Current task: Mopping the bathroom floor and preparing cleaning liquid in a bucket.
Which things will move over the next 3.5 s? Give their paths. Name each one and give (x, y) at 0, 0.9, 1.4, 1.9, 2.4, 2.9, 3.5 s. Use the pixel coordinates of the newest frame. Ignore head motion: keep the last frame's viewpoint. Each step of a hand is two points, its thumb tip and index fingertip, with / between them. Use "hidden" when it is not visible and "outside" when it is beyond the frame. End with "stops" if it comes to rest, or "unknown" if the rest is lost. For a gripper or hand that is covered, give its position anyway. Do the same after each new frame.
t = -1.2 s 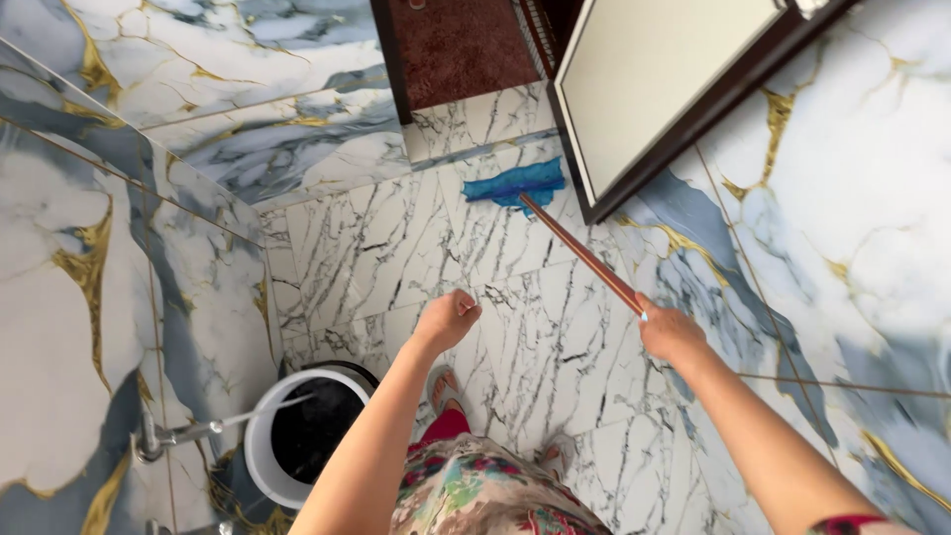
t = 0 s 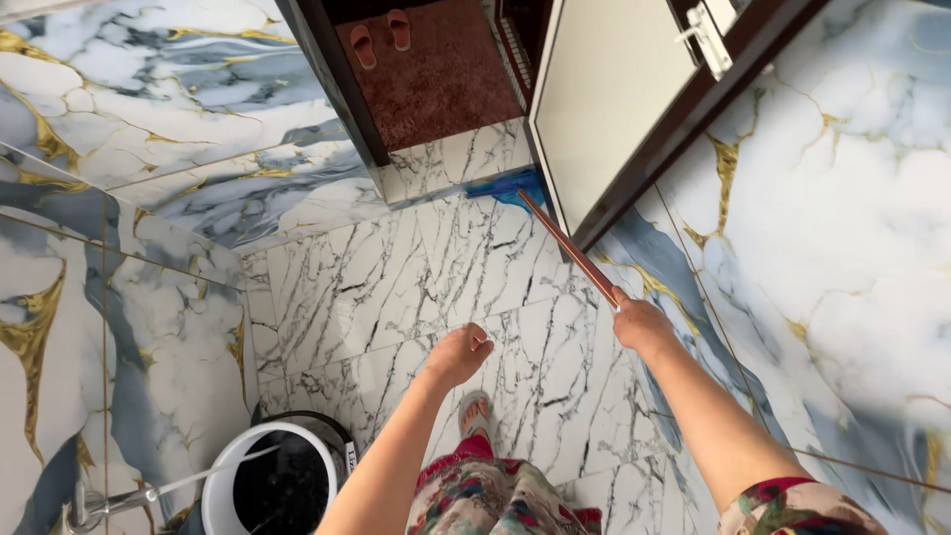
mop with blue head and copper-colored handle: (554, 229) (632, 415) (556, 255) (568, 323) (585, 404) (493, 263) (572, 388)
left hand: (492, 347)/(480, 341) (631, 451)/(615, 437) (510, 405)/(498, 396) (547, 408)/(534, 397) (600, 453)/(586, 440) (476, 431)/(465, 423) (573, 405)/(559, 398)
right hand: (616, 315)/(616, 286) outside (628, 357)/(616, 319) (670, 442)/(648, 394) outside/(703, 500) (584, 334)/(561, 296) (749, 519)/(698, 467)

